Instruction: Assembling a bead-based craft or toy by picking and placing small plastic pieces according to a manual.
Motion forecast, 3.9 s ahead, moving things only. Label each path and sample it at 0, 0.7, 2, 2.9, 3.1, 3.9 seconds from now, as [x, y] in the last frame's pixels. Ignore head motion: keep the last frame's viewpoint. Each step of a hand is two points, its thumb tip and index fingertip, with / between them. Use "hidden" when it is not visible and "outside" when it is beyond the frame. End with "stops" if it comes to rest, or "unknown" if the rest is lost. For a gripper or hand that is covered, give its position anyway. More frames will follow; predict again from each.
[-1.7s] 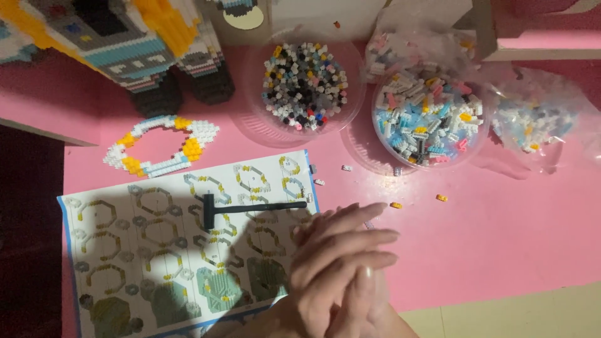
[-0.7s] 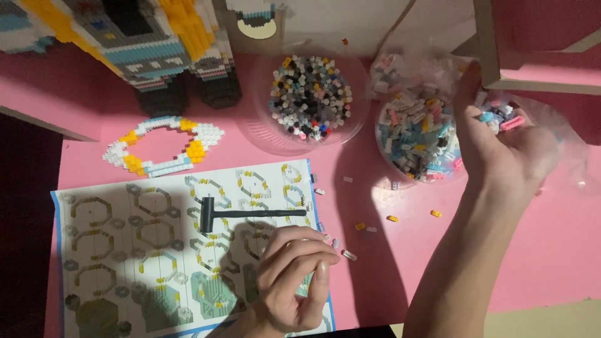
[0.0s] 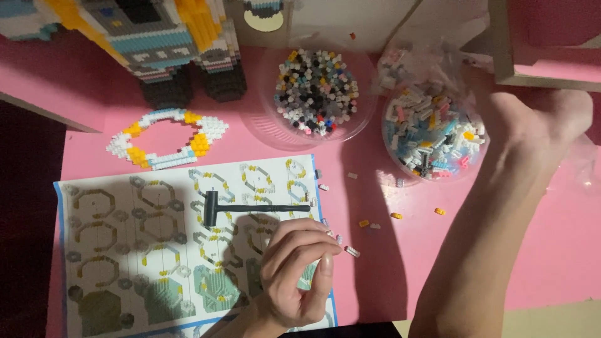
left hand: [326, 258]/[337, 252] [321, 256]/[333, 250] [265, 265]/[274, 245] [317, 235]/[330, 248] [311, 232]/[323, 249] [314, 214]/[345, 208]
right hand: [537, 52]/[555, 59] [552, 151]/[538, 140] [317, 221]/[309, 203] [316, 195]/[338, 208] [314, 192]/[337, 206] [283, 250]/[311, 265]

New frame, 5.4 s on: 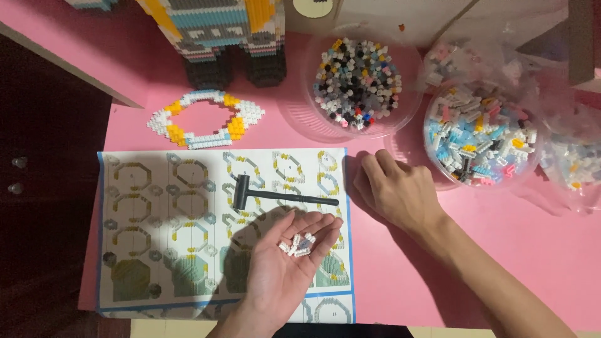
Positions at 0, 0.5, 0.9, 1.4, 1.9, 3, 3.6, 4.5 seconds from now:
handful of white, grey and yellow blocks: [298, 245] [308, 247] [312, 246] [333, 235] [330, 235] [282, 245] [287, 246] [290, 244]
left hand: [293, 213]/[317, 219] [306, 214]/[330, 221] [310, 214]/[332, 221] [333, 209]/[360, 209] [332, 207]/[341, 211] [276, 216]/[300, 213] [281, 218]/[303, 217] [286, 214]/[305, 217]
right hand: [354, 169]/[367, 164] [357, 171]/[366, 173] [361, 165]/[377, 172] [378, 157]/[391, 172] [358, 212]/[351, 205] [384, 223]/[375, 169] [355, 236]/[352, 169] [356, 178]/[371, 186]

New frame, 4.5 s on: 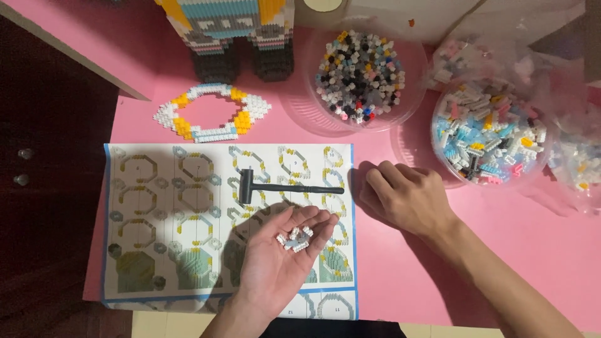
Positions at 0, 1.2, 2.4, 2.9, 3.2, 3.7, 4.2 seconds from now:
handful of white, grey and yellow blocks: [296, 239] hidden [323, 237] [308, 239] [306, 240] [304, 228] hidden
left hand: [292, 210]/[311, 213] [334, 225]/[331, 232] [324, 208]/[345, 202] [307, 209]/[325, 209] [307, 209]/[325, 208] [310, 195]/[331, 191] [419, 232]/[440, 239]
right hand: [363, 175]/[377, 183] [316, 249]/[328, 246] [346, 216]/[369, 231] [363, 197]/[376, 186] [389, 190]/[393, 182] [469, 189]/[461, 176] [394, 224]/[373, 198]

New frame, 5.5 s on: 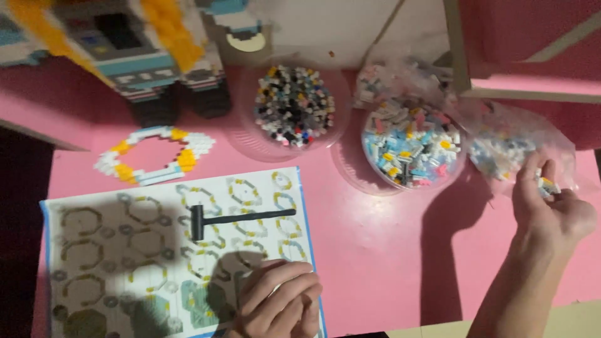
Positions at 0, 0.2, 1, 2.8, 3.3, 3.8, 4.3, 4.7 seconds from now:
black toy hammer: [232, 218] [232, 218] [232, 218] [247, 248] [243, 242] [234, 235] stops
left hand: [313, 308]/[320, 293] [321, 320]/[314, 315] [283, 304]/[282, 289] [258, 254]/[256, 244] [260, 250]/[255, 220] [140, 186]/[91, 146] [149, 187]/[102, 144] [151, 189]/[113, 146]
right hand: [564, 189]/[554, 168] [517, 146]/[533, 174] [528, 161]/[529, 141] unknown

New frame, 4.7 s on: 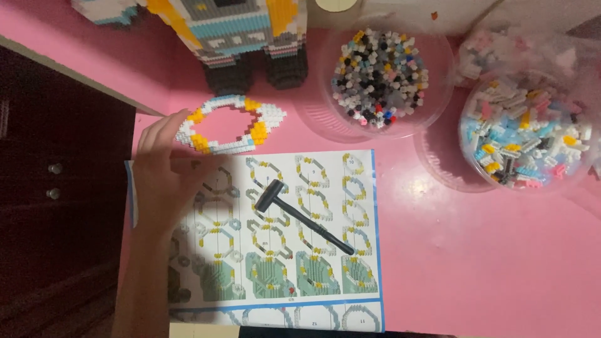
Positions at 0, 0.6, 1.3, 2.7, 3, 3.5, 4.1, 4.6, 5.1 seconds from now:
left hand: [225, 162]/[190, 114] [224, 159]/[186, 112] [230, 165]/[198, 126] [239, 162]/[214, 137] stops
right hand: [586, 281]/[577, 273] outside/[444, 272] [387, 254]/[369, 216] [380, 286]/[371, 228] [382, 297]/[368, 233] [384, 301]/[364, 232] [341, 304]/[363, 228] [367, 296]/[365, 233] [386, 286]/[372, 223]

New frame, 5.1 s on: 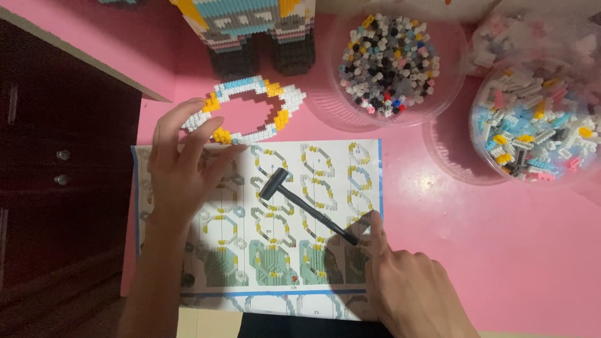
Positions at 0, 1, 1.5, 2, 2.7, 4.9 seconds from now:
black toy hammer: [302, 204] [302, 204] [307, 200] [316, 193] [321, 194] [321, 194]
left hand: [246, 150]/[220, 124] [240, 147]/[213, 114] [236, 146]/[203, 104] [238, 147]/[206, 109] [324, 249]/[307, 181] [371, 314]/[356, 334]
right hand: [390, 276]/[377, 214] [364, 286]/[359, 221] [358, 230]/[359, 217] [369, 217]/[374, 205] [396, 230]/[392, 230] unknown

